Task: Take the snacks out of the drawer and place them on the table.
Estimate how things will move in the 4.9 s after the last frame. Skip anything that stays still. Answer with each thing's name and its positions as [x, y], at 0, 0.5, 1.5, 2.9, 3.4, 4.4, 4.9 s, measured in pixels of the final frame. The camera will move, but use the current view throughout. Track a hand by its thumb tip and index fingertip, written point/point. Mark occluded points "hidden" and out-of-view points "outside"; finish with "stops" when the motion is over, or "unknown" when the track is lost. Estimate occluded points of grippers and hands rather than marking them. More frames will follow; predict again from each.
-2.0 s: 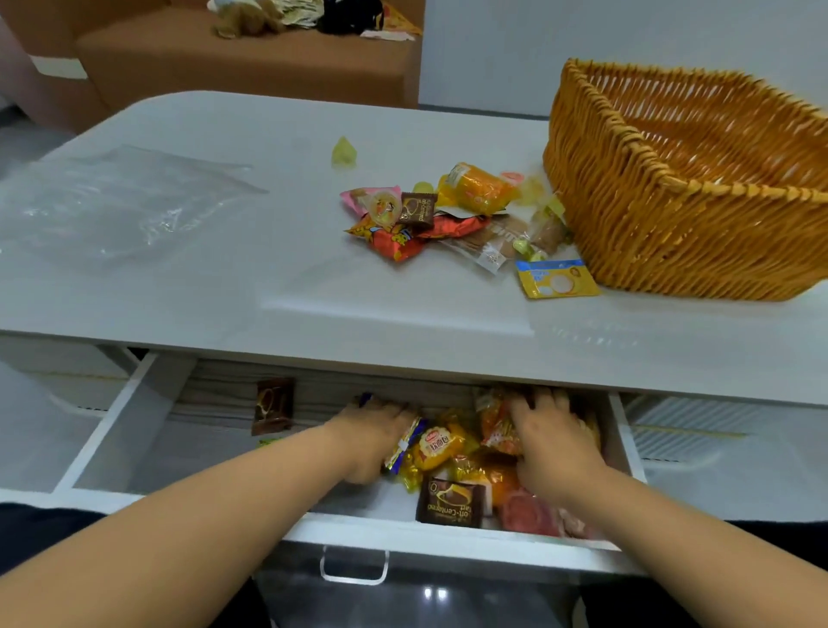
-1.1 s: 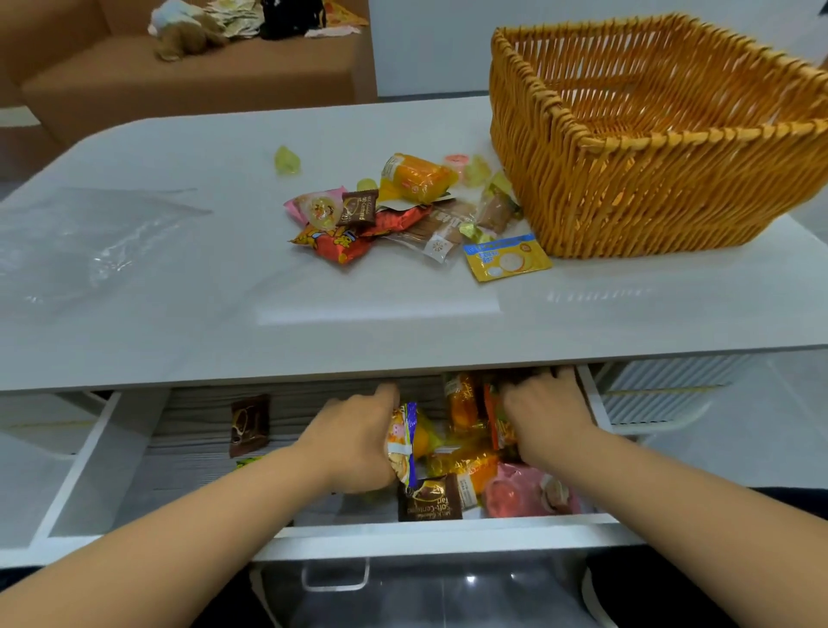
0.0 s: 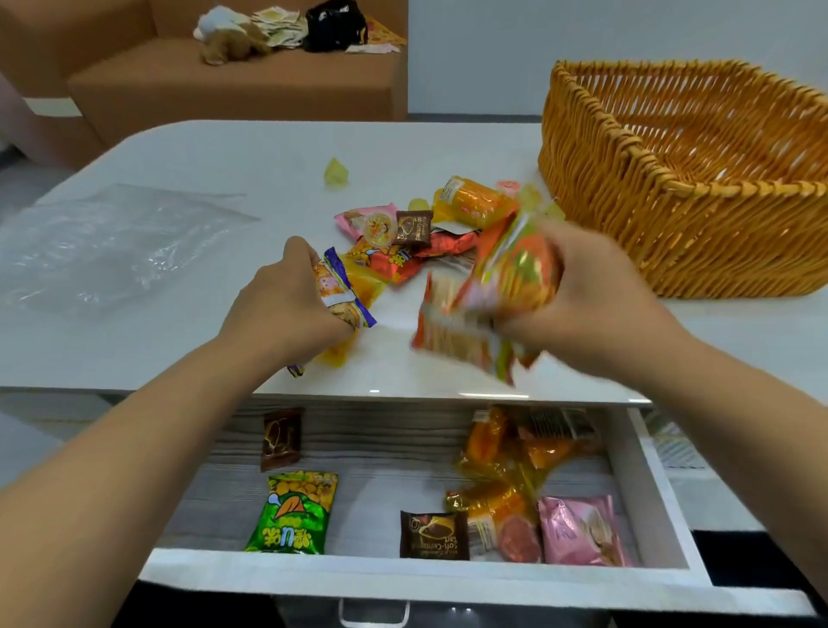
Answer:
blue-edged snack packet with yellow packet: [342, 293] [346, 287] [310, 243] [294, 230] stops
orange-edged cracker packets: [485, 298] [445, 249] [427, 254] stops
pink snack packet: [581, 531] [581, 531] [581, 531] [581, 531] [566, 528] [557, 482] [634, 509]
left hand: [356, 315]/[316, 270] [364, 308]/[324, 267] [344, 233]/[263, 223] [495, 486]/[505, 484] [551, 537]/[514, 517] [511, 512]/[520, 480] [503, 501]/[496, 470]
right hand: [466, 325]/[487, 269] [444, 296]/[461, 268] [435, 293]/[474, 239] [563, 463]/[559, 459] [583, 532]/[558, 507] [568, 476]/[576, 480] [624, 515]/[632, 505]

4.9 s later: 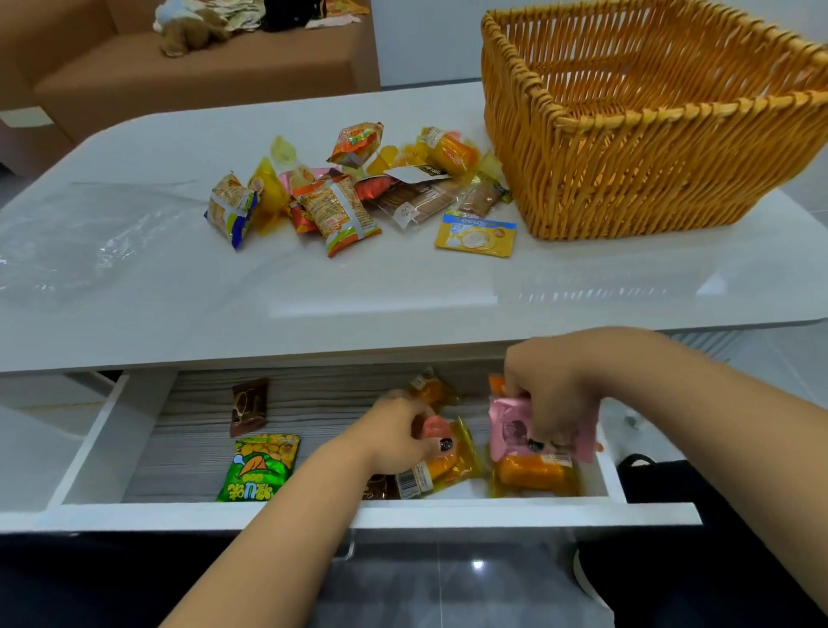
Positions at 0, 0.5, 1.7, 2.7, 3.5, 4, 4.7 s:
pink snack packet: [530, 427] [479, 257] [458, 219] stops
orange cake packet with pink jelly: [432, 395] [432, 385] [395, 151] [388, 154] stops
orange cake in yellow wrapper: [440, 464] [440, 464] [440, 464] [445, 452] [394, 414] [344, 291] [268, 246]
orange cake in yellow wrapper: [534, 471] [534, 471] [534, 471] [535, 459] [496, 420] [388, 298] [397, 220]
left hand: [444, 441]/[442, 416] [447, 425]/[438, 402] [422, 181]/[406, 143] [437, 434]/[448, 404] [382, 428]/[392, 388] [341, 298]/[331, 275] [270, 261]/[245, 236]
right hand: [530, 436]/[537, 426] [466, 255]/[463, 252] [487, 238]/[478, 228] [520, 446]/[504, 412] [481, 430]/[465, 399] [369, 288]/[363, 271] [377, 235]/[405, 207]

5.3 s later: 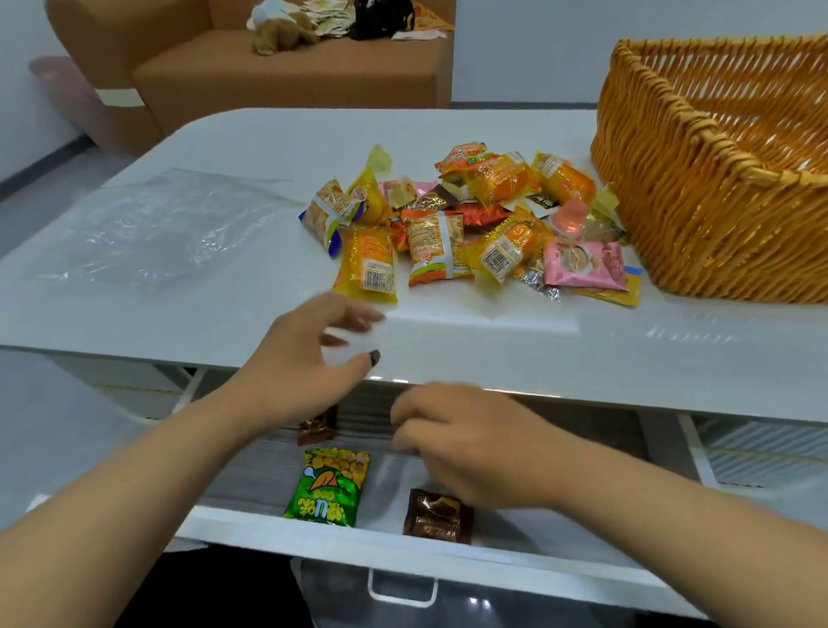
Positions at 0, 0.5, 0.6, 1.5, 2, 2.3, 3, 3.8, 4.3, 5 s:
white drawer with metal handle: [414, 492] [414, 492] [414, 492] [414, 492] [414, 492] [414, 492] [414, 492] [414, 492] [461, 445] [448, 430]
square brown chocolate packet: [439, 517] [429, 514] [431, 515] [440, 512] [526, 326] [586, 206] [588, 235] stops
green snack packet: [329, 487] [337, 486] [340, 486] [358, 421] [368, 423] [371, 428] [411, 497] [403, 194] [394, 197] [394, 197]
slim dark brown packet: [318, 425] [318, 425] [318, 425] [328, 442] [333, 450] [347, 458] [369, 373] [401, 247] [392, 240] [392, 240]
left hand: [374, 356]/[388, 322] [329, 493]/[348, 444] [333, 500]/[347, 443] [356, 378]/[324, 369] [356, 397]/[336, 408] [367, 411]/[338, 420] [417, 474]/[435, 463] [432, 212]/[369, 171] [477, 457]/[477, 323] [472, 389]/[475, 319]
right hand: [420, 441]/[395, 432] [427, 514]/[416, 470] [435, 515]/[419, 473] [435, 492]/[445, 501] [522, 311]/[508, 309] [600, 206]/[584, 211] [612, 378]/[606, 347] [563, 416]/[549, 326] [573, 451]/[558, 343] [570, 414]/[575, 354]

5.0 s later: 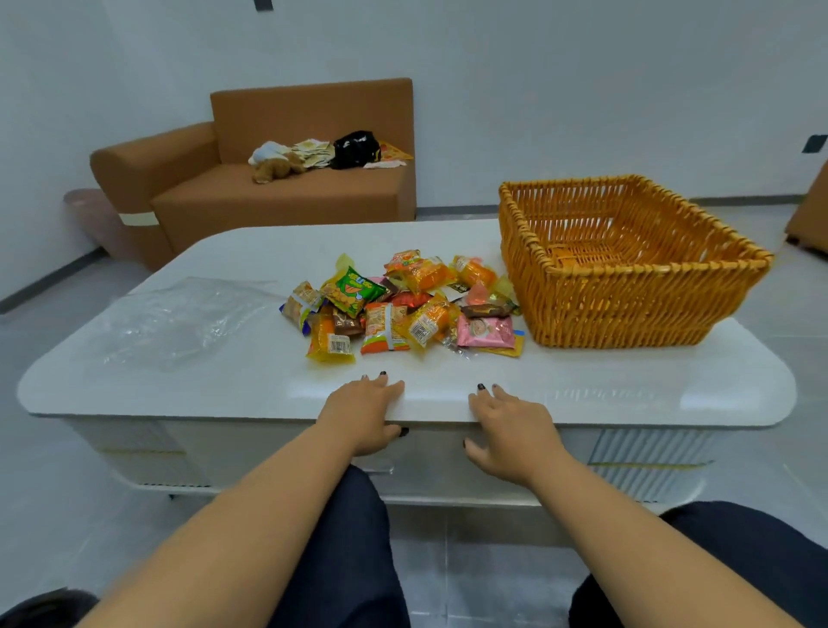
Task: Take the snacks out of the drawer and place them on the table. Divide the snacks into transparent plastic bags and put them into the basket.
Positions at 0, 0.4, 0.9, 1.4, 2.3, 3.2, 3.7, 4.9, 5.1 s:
left hand: [402, 423]/[404, 373] [393, 343]/[393, 309] [418, 297]/[420, 274] [431, 188]/[435, 189] outside outside outside [509, 33]/[490, 47] [490, 39]/[473, 53]
right hand: [465, 433]/[471, 392] [450, 355]/[450, 342] [446, 382]/[448, 352] [445, 259]/[443, 244] outside outside outside [531, 11]/[515, 21] [498, 23]/[482, 35]

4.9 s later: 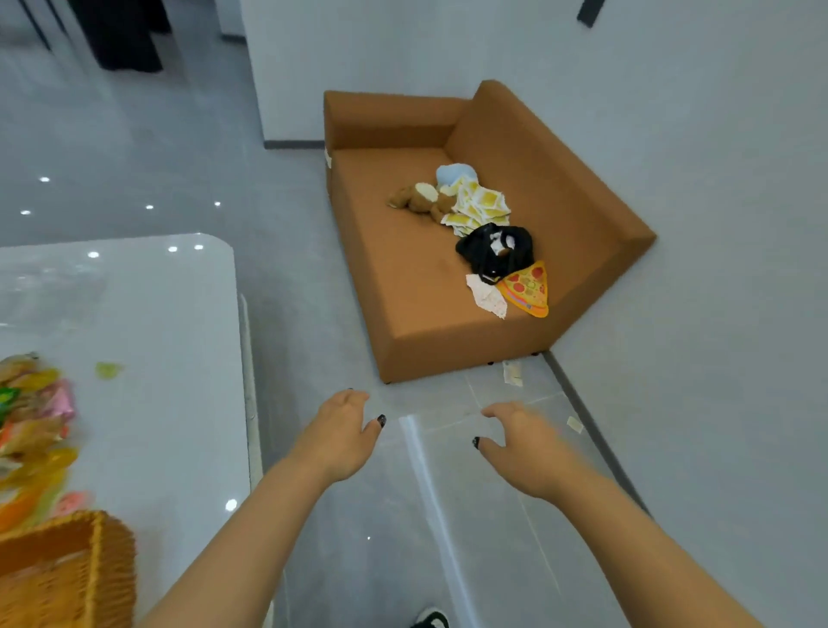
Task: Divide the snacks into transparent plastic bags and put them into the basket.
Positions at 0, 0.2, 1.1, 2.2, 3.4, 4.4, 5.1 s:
white drawer with metal handle: hidden hidden [253, 352] [274, 399] [279, 387] stops
green bottle with white cap: hidden hidden hidden hidden [281, 413] [82, 492] [82, 498]
left hand: [381, 413]/[364, 388] [369, 381]/[347, 364] [260, 403]/[232, 385] [248, 427]/[226, 410] [306, 425]/[289, 423] [188, 512]/[167, 510] [232, 515]/[217, 508]
right hand: [474, 436]/[481, 405] [449, 373]/[446, 352] [301, 382]/[288, 377] [308, 410]/[296, 400] [300, 397]/[298, 399] [95, 511]/[85, 491] [270, 464]/[274, 455]

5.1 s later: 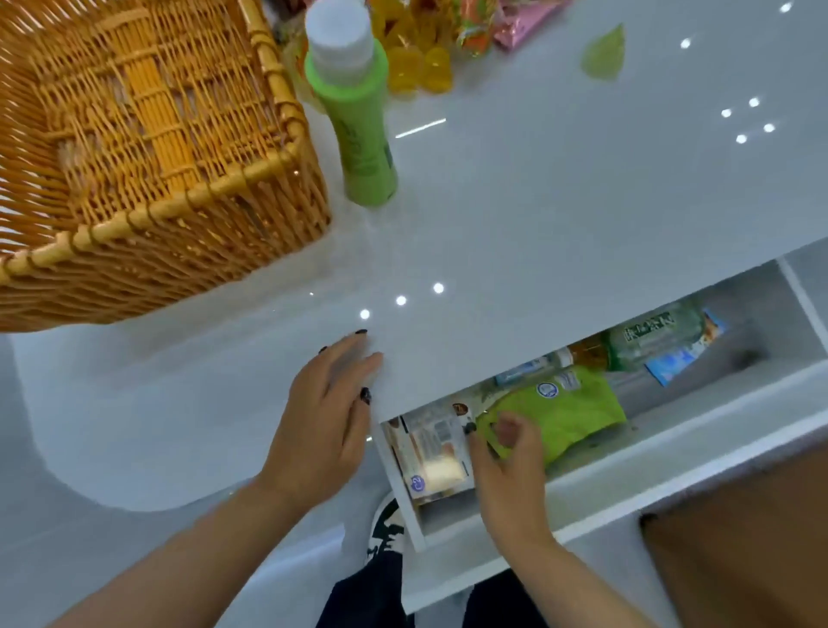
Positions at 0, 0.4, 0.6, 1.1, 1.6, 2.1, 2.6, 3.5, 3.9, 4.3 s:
white cookie box with cartoon dog: hidden hidden hidden [539, 456] [473, 189] [462, 151] [458, 158] stops
white snack box with blue logo: [433, 449] [430, 444] [439, 448] [669, 495] [573, 205] [559, 114] [555, 152] stops
pale green pouch: [498, 388] [498, 388] [498, 388] [498, 388] [498, 388] [498, 388] [498, 388] [466, 402] [504, 403] [511, 480]
left hand: [359, 394]/[375, 356] [388, 497]/[404, 464] [387, 471]/[395, 433] [586, 524]/[546, 455] [459, 218]/[451, 202] [492, 217]/[437, 155] [555, 446]/[549, 391] [467, 437]/[444, 390] [447, 429]/[466, 415] [451, 472]/[474, 482]
right hand: [467, 425]/[486, 424] [409, 444]/[452, 424] [427, 445]/[448, 430] [712, 558]/[613, 502] [574, 204]/[598, 189] [591, 120]/[583, 114] [611, 449]/[627, 394] [511, 420]/[503, 371] [582, 403]/[574, 390] [536, 415]/[532, 405]

